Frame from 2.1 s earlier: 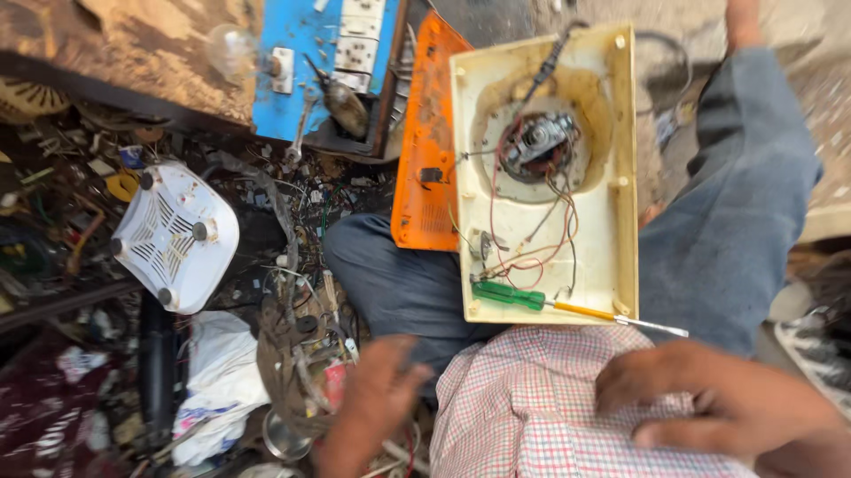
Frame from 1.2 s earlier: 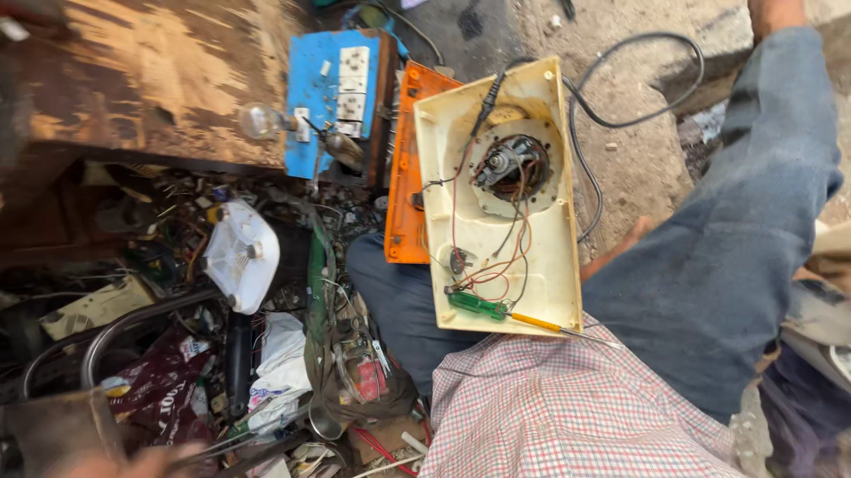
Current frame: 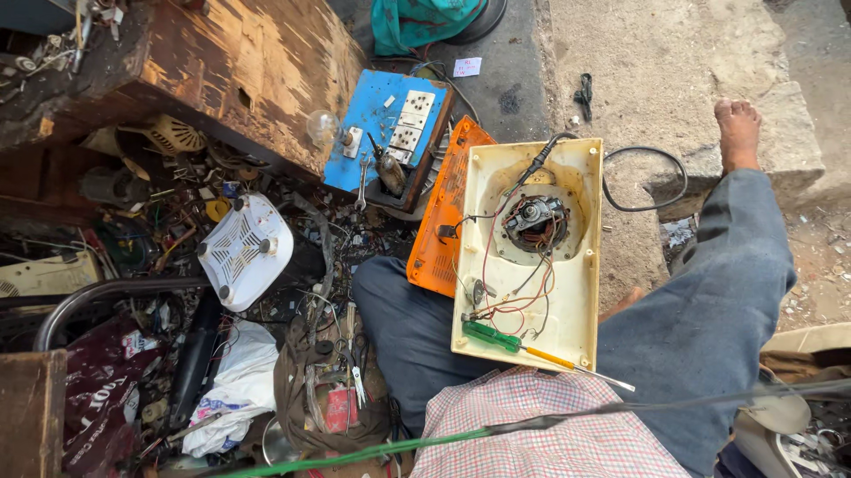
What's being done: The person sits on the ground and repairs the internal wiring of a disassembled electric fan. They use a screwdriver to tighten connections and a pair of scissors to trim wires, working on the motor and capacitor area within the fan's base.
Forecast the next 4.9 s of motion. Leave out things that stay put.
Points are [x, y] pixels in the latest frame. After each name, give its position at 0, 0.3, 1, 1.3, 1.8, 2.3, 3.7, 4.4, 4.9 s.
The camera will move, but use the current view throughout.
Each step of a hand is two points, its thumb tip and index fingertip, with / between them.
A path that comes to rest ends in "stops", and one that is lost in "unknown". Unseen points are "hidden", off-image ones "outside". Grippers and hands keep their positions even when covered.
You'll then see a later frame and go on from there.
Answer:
green and black test lead with plug: [492, 430] [459, 445] [498, 402] [528, 407] [543, 403] [522, 409] [502, 374] [494, 378] [491, 375]
left hand: [93, 393]/[82, 379] [95, 375]/[83, 360] [320, 202]/[313, 182] [411, 125]/[416, 107] [408, 147]/[414, 129] [517, 322]/[534, 309] [457, 324]/[451, 314] [436, 337]/[429, 334] [437, 340]/[432, 337]
right hand: [757, 284]/[758, 288] [759, 265]/[754, 274] [632, 317]/[610, 335] [662, 332]/[635, 350] [647, 325]/[622, 343] [581, 332]/[558, 355] [589, 342]/[595, 331] [589, 361]/[597, 351] [583, 344]/[587, 333]

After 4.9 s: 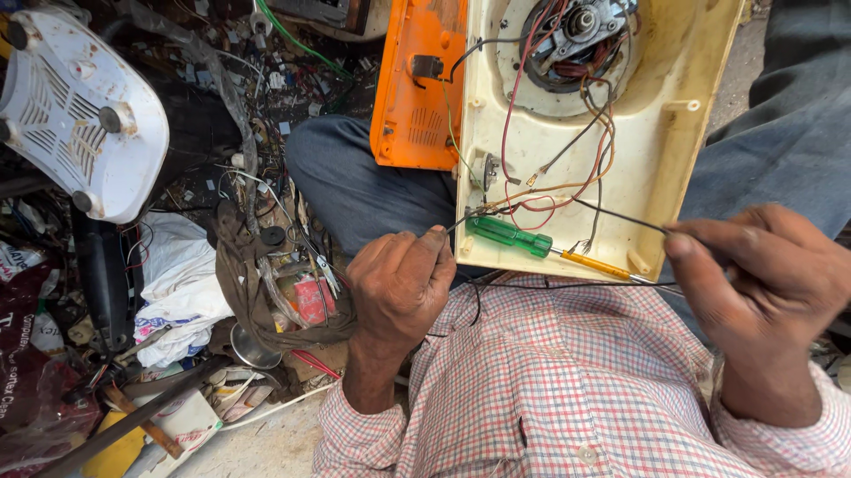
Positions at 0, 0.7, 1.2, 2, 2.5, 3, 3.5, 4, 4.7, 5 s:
green and black test lead with plug: [532, 287] [539, 299] [538, 300] [538, 300] [539, 301] [504, 297] [407, 188] [406, 160] [422, 127] [425, 147]
left hand: [443, 237]/[438, 238] [441, 237]/[436, 234] [443, 237]/[436, 238] [444, 237]/[439, 237] [445, 236]/[440, 240] [319, 159]/[297, 168] outside outside outside outside
right hand: [672, 237]/[681, 222] [599, 193]/[605, 180] [601, 192]/[609, 181] [601, 195]/[606, 182] [600, 194]/[607, 180] [691, 168]/[691, 169] [835, 173]/[794, 191] [834, 181]/[793, 195] [844, 190]/[805, 201] outside/[811, 209]

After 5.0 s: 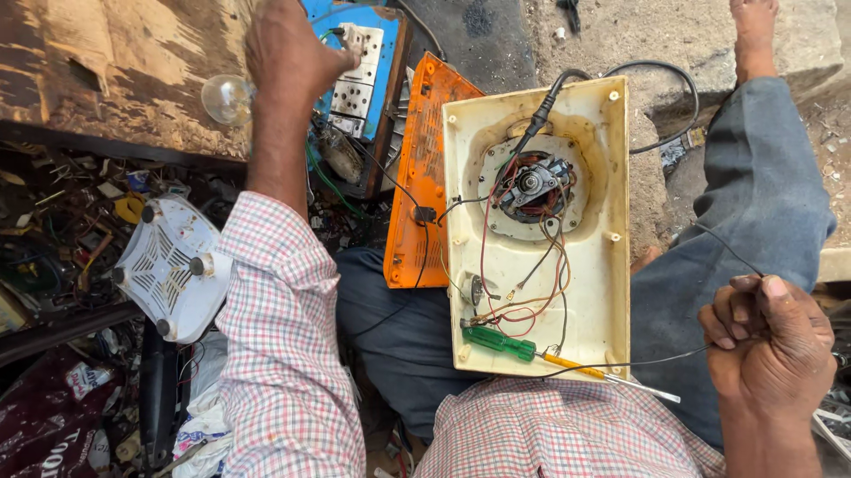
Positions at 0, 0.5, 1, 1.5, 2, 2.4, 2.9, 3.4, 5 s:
green and black test lead with plug: [419, 276] [424, 282] [395, 331] [401, 326] [403, 330] [411, 348] [421, 350] [440, 356] [518, 452]
left hand: [371, 46]/outside [296, 40]/[263, 53] [219, 404]/[216, 407] [391, 370]/[387, 370] [397, 372]/[390, 371] [407, 379]/[399, 377] [416, 387]/[409, 384] [436, 385]/[428, 385] [402, 376]/[394, 361]
right hand: [771, 291]/[746, 307] [781, 296]/[753, 311] [723, 320]/[714, 329] [675, 286]/[680, 284] [620, 281]/[624, 275] [598, 279]/[601, 275] [594, 279]/[599, 275] [593, 283]/[596, 273] [710, 301]/[695, 291]

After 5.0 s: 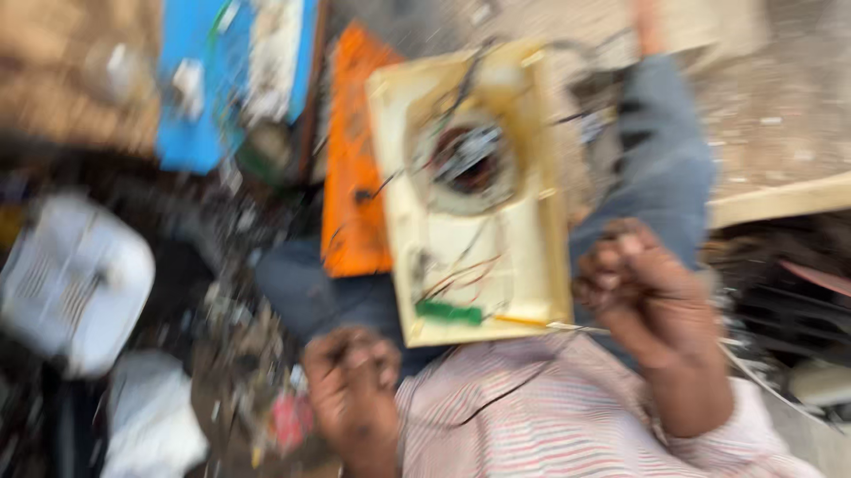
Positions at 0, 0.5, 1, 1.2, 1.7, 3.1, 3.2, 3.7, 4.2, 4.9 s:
green and black test lead with plug: [479, 409] [592, 308] [533, 291] [497, 316] [437, 369] [449, 370] [448, 365] [451, 366] [452, 368] [458, 369]
right hand: [631, 242]/[618, 235] [639, 234]/[642, 223] [595, 235]/[605, 202] [575, 229]/[602, 187] [585, 211]/[559, 196] [554, 209]/[550, 198] [553, 210]/[549, 201] [527, 233]/[525, 228] [513, 238]/[505, 232] [512, 234]/[508, 229]

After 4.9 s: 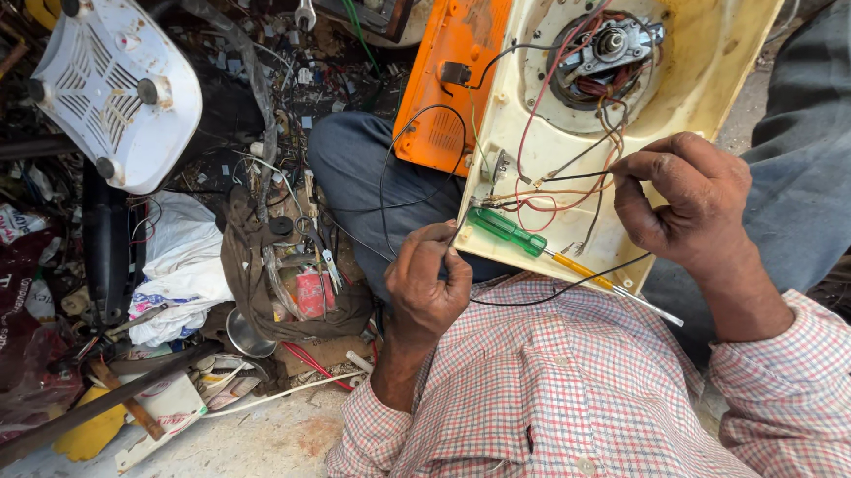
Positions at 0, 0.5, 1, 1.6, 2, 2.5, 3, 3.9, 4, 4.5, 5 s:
right hand: [626, 175]/[627, 167] [618, 178]/[617, 168] [616, 181]/[614, 168] [614, 180]/[612, 167] [613, 180]/[612, 167] [612, 175]/[611, 164] stops

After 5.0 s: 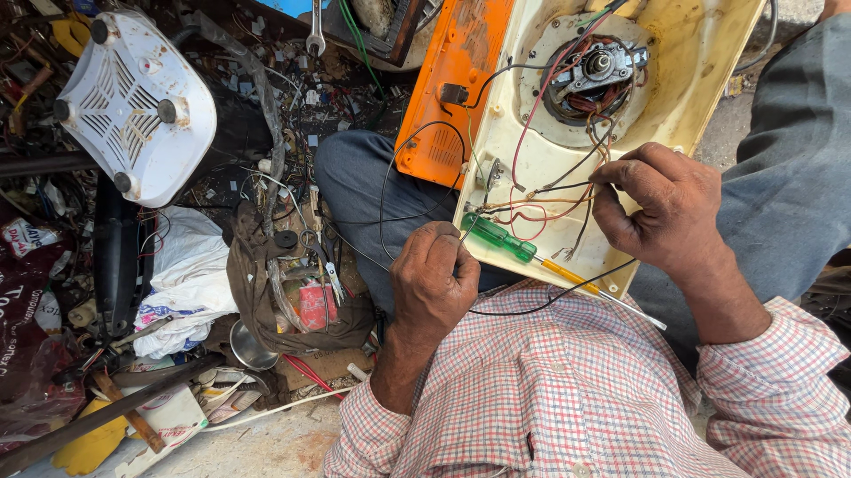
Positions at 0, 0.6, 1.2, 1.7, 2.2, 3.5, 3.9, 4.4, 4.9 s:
green and black test lead with plug: [512, 313] [511, 311] [557, 281] [432, 191] [431, 170] [307, 232] [426, 262] [292, 184] [252, 181]
left hand: [456, 248]/[457, 249] [449, 245]/[447, 243] [243, 74]/[248, 75] unknown
right hand: [600, 186]/[602, 178] [652, 162]/[657, 162] [818, 190]/[830, 186] [809, 172]/[818, 164] [796, 174]/[805, 168] [736, 254]/[745, 246] [713, 350]/[718, 336] [662, 375]/[654, 354] [628, 329]/[637, 319]

